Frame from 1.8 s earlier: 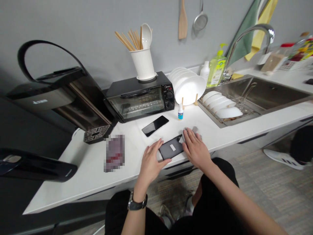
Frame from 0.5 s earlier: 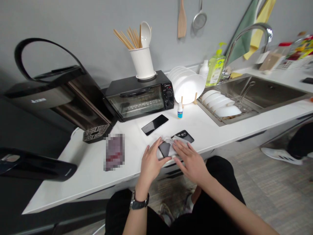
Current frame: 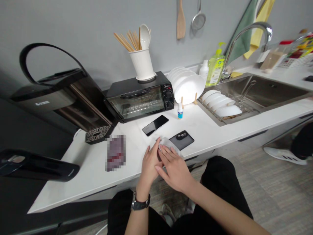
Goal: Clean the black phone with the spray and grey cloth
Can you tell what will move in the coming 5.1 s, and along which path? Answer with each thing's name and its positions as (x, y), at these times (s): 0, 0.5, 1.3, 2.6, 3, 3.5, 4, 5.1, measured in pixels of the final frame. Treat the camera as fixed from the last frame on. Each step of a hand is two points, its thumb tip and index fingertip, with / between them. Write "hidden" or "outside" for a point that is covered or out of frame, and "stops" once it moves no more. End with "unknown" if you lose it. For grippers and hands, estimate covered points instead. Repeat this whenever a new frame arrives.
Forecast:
grey cloth: (167, 147) (190, 133) (179, 138) (186, 134) (171, 149) (173, 142) (189, 134) (168, 146)
left hand: (161, 157)/(161, 138) (168, 156)/(162, 137) (166, 156)/(161, 136) (169, 156)/(162, 137) (166, 157)/(162, 138) (165, 157)/(163, 139) (169, 156)/(163, 137) (162, 158)/(163, 138)
right hand: (158, 165)/(158, 150) (178, 145)/(182, 132) (167, 152)/(168, 138) (177, 145)/(179, 133) (170, 166)/(167, 151) (163, 158)/(164, 144) (183, 146)/(181, 135) (162, 160)/(158, 149)

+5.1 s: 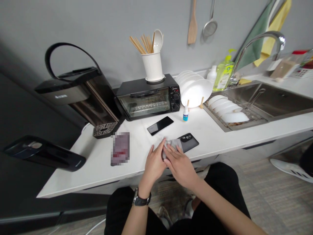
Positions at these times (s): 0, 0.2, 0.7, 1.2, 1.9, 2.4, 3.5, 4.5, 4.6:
grey cloth: (172, 146) (181, 148) (171, 147) (180, 140) (181, 141) (194, 138) (184, 139) (173, 150) (185, 137)
left hand: (165, 158)/(166, 138) (169, 158)/(166, 138) (165, 157)/(166, 138) (170, 157)/(167, 137) (170, 157)/(168, 138) (173, 157)/(168, 137) stops
right hand: (165, 160)/(161, 149) (181, 159)/(175, 148) (165, 158)/(163, 147) (176, 146)/(175, 138) (174, 147)/(175, 138) (182, 145)/(185, 134) (174, 150)/(176, 136) (171, 159)/(171, 142) (176, 150)/(177, 136)

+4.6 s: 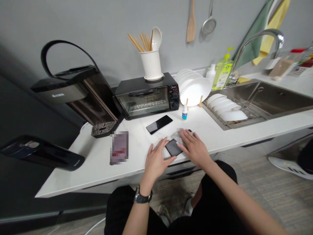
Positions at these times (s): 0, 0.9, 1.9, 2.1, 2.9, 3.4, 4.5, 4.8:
grey cloth: (184, 137) (181, 143) (180, 142) (180, 140) (174, 144) (184, 135) (171, 150) (174, 146)
right hand: (175, 150)/(176, 136) (178, 154)/(179, 138) (173, 155)/(175, 138) (173, 156)/(173, 139) (169, 158)/(171, 139) (173, 157)/(174, 138) (172, 164)/(172, 140) (173, 162)/(175, 138)

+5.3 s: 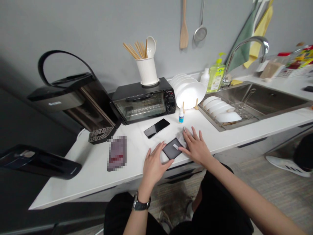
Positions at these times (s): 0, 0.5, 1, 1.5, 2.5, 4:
grey cloth: (187, 136) (176, 149) (181, 141) (195, 134) stops
translucent black phone case: (176, 147) (177, 146) (175, 147) (169, 141) (162, 147) (171, 147)
black phone: (156, 128) (156, 128) (156, 128) (156, 128) (158, 127) (171, 145)
left hand: (170, 160)/(165, 143) (170, 160)/(166, 144) (170, 160)/(165, 144) (158, 154)/(160, 148) (156, 134)/(151, 125) (167, 155)/(161, 140)
right hand: (174, 158)/(177, 137) (175, 160)/(175, 140) (176, 157)/(176, 139) (190, 137)/(193, 126) (176, 132)/(182, 141) (178, 134)/(175, 133)

